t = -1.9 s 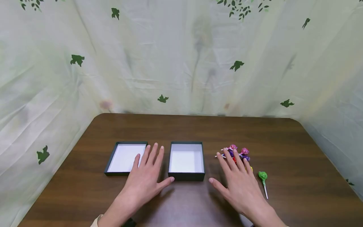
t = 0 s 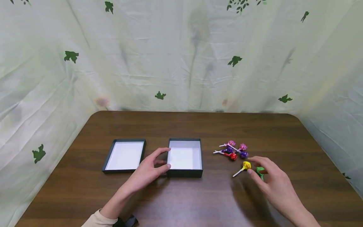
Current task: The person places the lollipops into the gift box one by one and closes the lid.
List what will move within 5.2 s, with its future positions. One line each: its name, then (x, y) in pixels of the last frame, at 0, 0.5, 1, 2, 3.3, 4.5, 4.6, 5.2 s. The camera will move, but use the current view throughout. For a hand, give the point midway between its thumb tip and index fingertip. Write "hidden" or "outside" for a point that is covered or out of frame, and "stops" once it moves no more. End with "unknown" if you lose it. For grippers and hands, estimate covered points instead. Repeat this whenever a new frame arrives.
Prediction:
green lollipop: (260, 171) (260, 171) (261, 172) (261, 173) (244, 159) (211, 148) (208, 148) (193, 147)
right hand: (242, 166) (252, 168) (251, 172) (252, 173) (236, 157) (204, 150) (202, 150) (186, 149)

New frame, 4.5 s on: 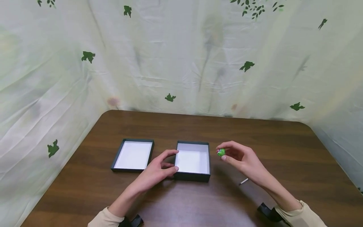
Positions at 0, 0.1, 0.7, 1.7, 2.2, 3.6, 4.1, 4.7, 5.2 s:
green lollipop: (221, 153) (219, 152) (203, 151) (185, 152) (181, 153) stops
right hand: (214, 154) (212, 153) (196, 152) (178, 153) (175, 155) (177, 151) (185, 159) (219, 158) (244, 163)

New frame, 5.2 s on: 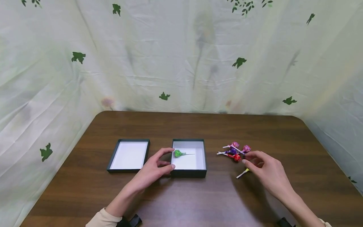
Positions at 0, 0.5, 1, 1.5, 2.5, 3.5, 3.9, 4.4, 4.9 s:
yellow lollipop: (246, 170) (249, 169) (251, 166) (252, 166) (235, 154) (203, 149) (193, 149) (185, 151) (178, 155)
right hand: (238, 158) (242, 162) (243, 166) (243, 164) (228, 155) (197, 150) (187, 150) (179, 152) (174, 156)

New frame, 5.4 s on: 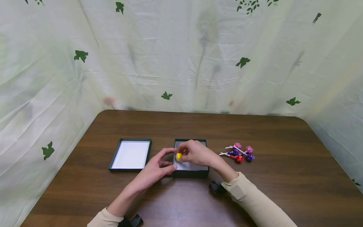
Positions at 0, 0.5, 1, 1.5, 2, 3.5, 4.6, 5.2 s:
red lollipop: (239, 159) (239, 159) (239, 159) (239, 159) (239, 159) hidden (235, 164) (230, 167)
right hand: (172, 157) (173, 155) (173, 155) (173, 155) (176, 151) (225, 155) (228, 166) (224, 168)

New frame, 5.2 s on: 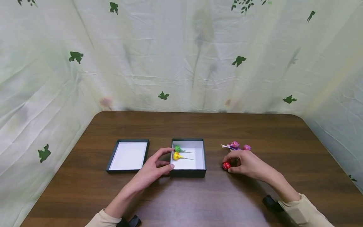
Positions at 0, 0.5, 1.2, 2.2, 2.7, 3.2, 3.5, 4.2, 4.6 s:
red lollipop: (226, 166) (224, 162) (217, 160) (199, 149) (185, 151) (178, 158) (176, 160) (175, 162) (175, 163)
right hand: (221, 167) (218, 164) (210, 162) (194, 150) (178, 153) (172, 160) (169, 162) stops

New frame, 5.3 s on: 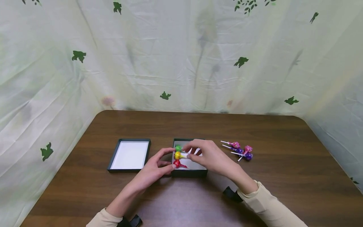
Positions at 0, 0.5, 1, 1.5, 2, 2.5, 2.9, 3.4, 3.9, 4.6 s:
pink lollipop: (235, 145) (235, 145) (235, 145) (235, 145) (235, 145) (235, 145) (235, 140) (231, 139) (221, 141) (204, 148)
right hand: (180, 154) (200, 151) (219, 148) (226, 144) (227, 144) (227, 145) (227, 140) (221, 140) (214, 143) (197, 150)

